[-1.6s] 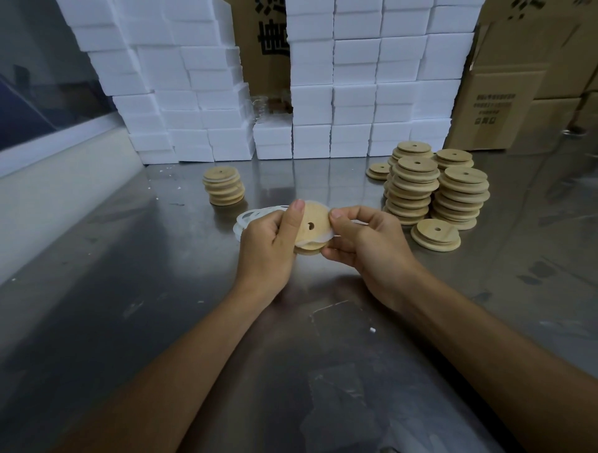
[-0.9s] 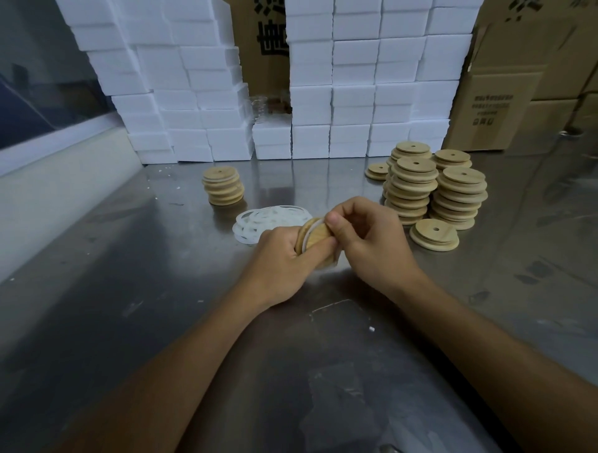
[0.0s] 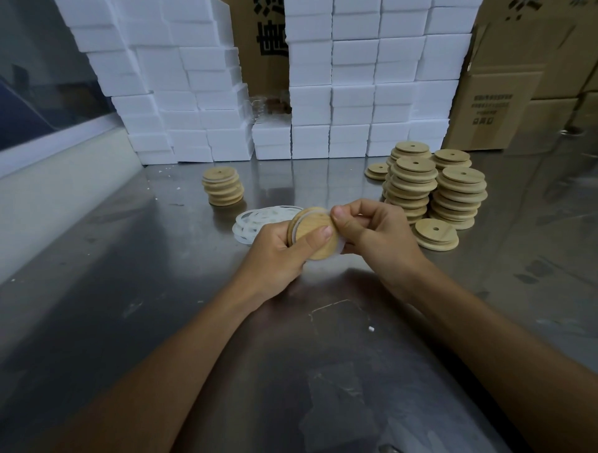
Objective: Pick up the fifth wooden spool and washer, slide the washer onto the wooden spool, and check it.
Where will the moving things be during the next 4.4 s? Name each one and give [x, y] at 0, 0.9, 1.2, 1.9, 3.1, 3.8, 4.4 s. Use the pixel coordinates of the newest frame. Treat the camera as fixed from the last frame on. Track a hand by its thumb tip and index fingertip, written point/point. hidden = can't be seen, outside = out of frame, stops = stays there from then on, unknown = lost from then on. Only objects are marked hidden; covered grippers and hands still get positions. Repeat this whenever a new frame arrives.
wooden spool: [313, 234] [307, 237] [306, 237] [309, 242] stops
translucent white washer: [317, 233] [309, 236] [307, 236] [311, 243] stops
left hand: [327, 226]/[330, 237] [329, 234]/[325, 242] [329, 227]/[326, 237] [335, 248]/[326, 248] [335, 256]/[318, 258] [336, 256]/[321, 258] [337, 257]/[324, 256]
right hand: [333, 211]/[330, 222] [327, 215]/[330, 233] [330, 219]/[327, 228] [328, 228]/[326, 231] stops

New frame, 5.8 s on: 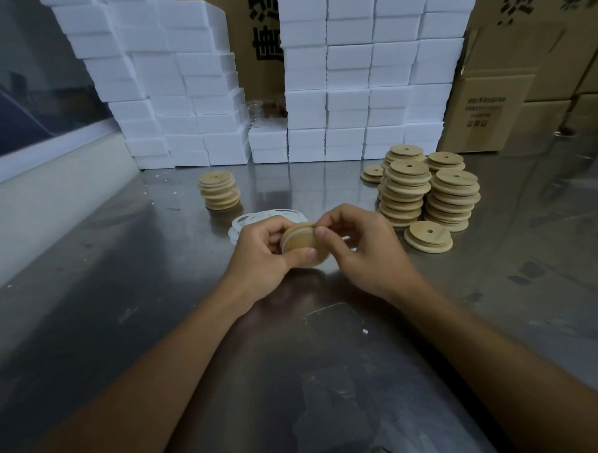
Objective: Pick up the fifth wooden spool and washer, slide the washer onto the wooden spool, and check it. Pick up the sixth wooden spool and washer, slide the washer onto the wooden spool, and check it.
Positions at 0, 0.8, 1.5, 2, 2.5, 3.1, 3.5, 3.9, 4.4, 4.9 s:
wooden spool: [305, 245] [302, 233] [312, 213] [307, 202] [310, 208] [320, 220] [322, 213] [233, 182] [213, 166] [217, 171]
translucent white washer: [305, 246] [303, 233] [312, 215] [308, 203] [312, 208] [320, 221] [322, 214] [233, 182] [213, 167] hidden
left hand: [315, 252]/[305, 232] [310, 235]/[296, 212] [305, 230]/[300, 236] [294, 220]/[303, 221] [294, 229]/[300, 235] [294, 224]/[294, 225] [299, 228]/[305, 234] [225, 201]/[228, 204] [208, 179]/[210, 185] [207, 178]/[207, 184]
right hand: [319, 229]/[317, 230] [317, 236]/[323, 232] [330, 210]/[335, 207] [322, 216]/[325, 221] [322, 216]/[332, 220] [324, 220]/[324, 199] [323, 214]/[344, 204] [324, 221]/[330, 226] [325, 225]/[327, 232] [323, 227]/[325, 233]

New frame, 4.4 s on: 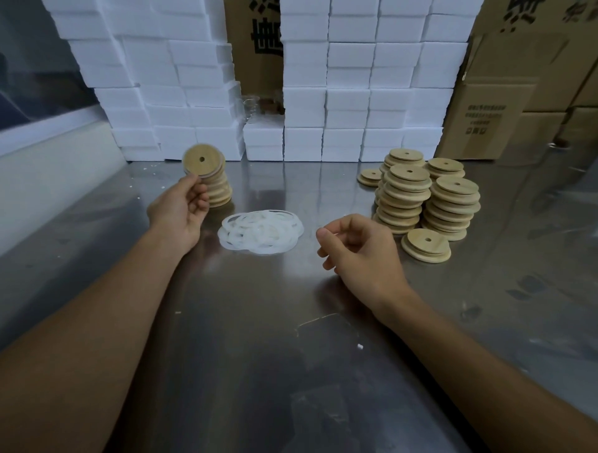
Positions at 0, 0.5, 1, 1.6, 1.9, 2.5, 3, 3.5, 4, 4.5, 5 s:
wooden spool: [426, 245] [426, 245] [426, 245] [417, 249] [356, 252] [358, 242] [326, 251] [316, 247] [310, 245] stops
translucent white washer: hidden hidden hidden hidden hidden [276, 237] [323, 242] [310, 240] [309, 241] [308, 246] [307, 246]
left hand: [198, 175]/[200, 181] [197, 174]/[197, 180] [222, 195]/[221, 203] [271, 242]/[265, 234] [273, 245]/[265, 243] [265, 225]/[271, 230] [295, 236]/[300, 236] [308, 238]/[300, 233] [295, 229]/[297, 230] [287, 232]/[288, 233] [288, 229]/[288, 233]
right hand: [321, 230]/[323, 237] [319, 231]/[321, 238] [327, 225]/[330, 232] [382, 242]/[385, 237] [332, 252]/[330, 236] [319, 242]/[351, 215] [322, 216]/[313, 229] [321, 220]/[306, 223] [324, 228]/[323, 226] [324, 232]/[323, 234] [325, 231]/[325, 235]

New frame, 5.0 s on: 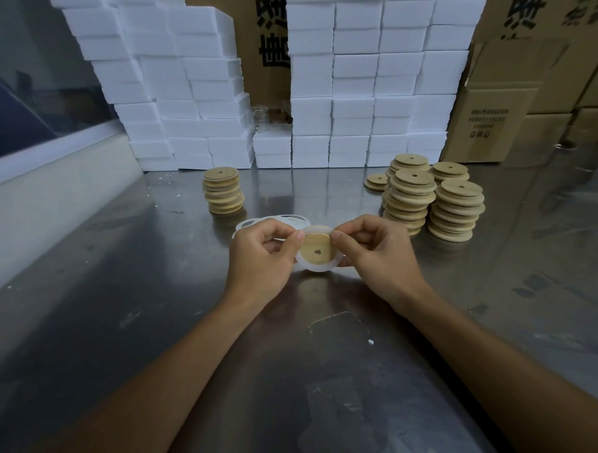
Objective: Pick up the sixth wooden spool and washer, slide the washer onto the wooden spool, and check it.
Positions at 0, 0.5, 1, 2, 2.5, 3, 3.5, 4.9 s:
translucent white washer: [318, 248] [318, 252] [319, 254] [320, 259] [321, 262] [318, 260] [320, 256] [309, 252]
left hand: [300, 232]/[300, 236] [299, 240]/[300, 241] [306, 241]/[304, 236] [304, 242]/[304, 238] [304, 248]/[305, 247] [313, 250]/[319, 235] [307, 242]/[313, 227] [306, 224]/[308, 244]
right hand: [334, 234]/[335, 238] [335, 240]/[336, 241] [335, 241]/[337, 241] [337, 243]/[336, 241] [339, 247]/[338, 246] [337, 248]/[337, 249] [334, 238]/[335, 239] [322, 233]/[326, 242]

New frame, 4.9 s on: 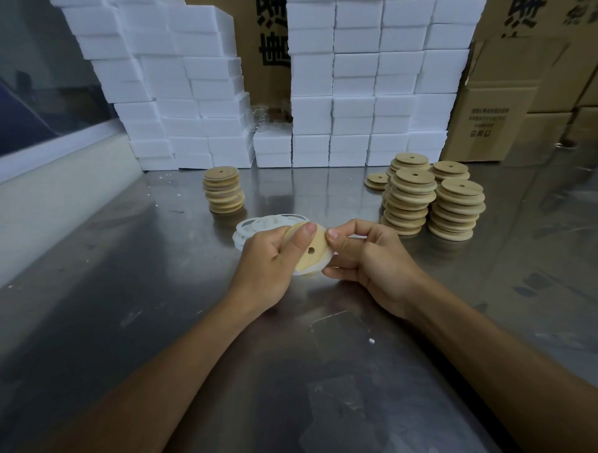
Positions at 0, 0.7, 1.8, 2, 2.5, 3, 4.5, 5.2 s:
wooden spool: [308, 248] [311, 238] [306, 243] [306, 241] [309, 249] [308, 251] [311, 247] [303, 237]
translucent white washer: [310, 251] [312, 240] [309, 243] [309, 242] [312, 250] [310, 252] [312, 249] [303, 237]
left hand: [307, 223]/[308, 243] [319, 225]/[315, 247] [314, 238]/[309, 225] [311, 235]/[308, 225] [326, 250]/[315, 242] [322, 250]/[318, 236] [321, 254]/[312, 237] [312, 243]/[305, 229]
right hand: [323, 232]/[327, 241] [330, 221]/[325, 233] [328, 232]/[328, 238] stops

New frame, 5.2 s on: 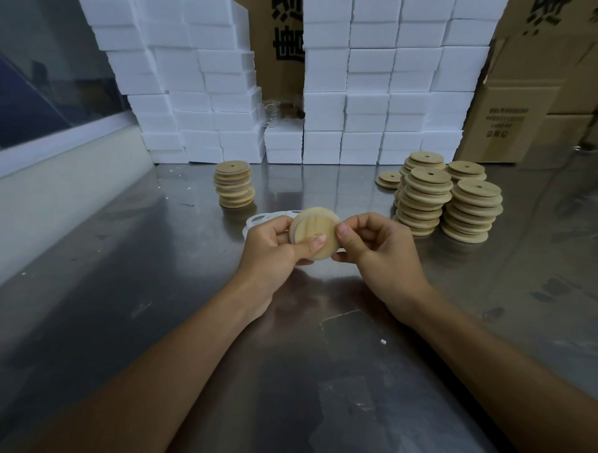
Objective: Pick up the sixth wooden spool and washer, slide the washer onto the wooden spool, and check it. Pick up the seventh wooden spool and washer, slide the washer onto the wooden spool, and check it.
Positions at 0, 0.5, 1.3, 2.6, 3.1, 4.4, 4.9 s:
wooden spool: [316, 234] [318, 234] [328, 217] [233, 159] stops
translucent white washer: [315, 234] [318, 234] [327, 218] hidden hidden hidden hidden
wooden spool: [430, 178] [430, 178] [430, 178] [430, 178] [430, 178] [423, 184] [418, 187]
left hand: [324, 240]/[317, 226] [326, 241]/[318, 226] [312, 229]/[310, 239] [215, 162]/[220, 170] [285, 217]/[277, 225] [296, 235]/[295, 241] [291, 231]/[290, 236]
right hand: [340, 229]/[337, 235] [342, 228]/[340, 242] [349, 227]/[349, 231] [349, 221]/[351, 232] [371, 207]/[373, 207] [426, 201]/[429, 175] [423, 202]/[422, 178]

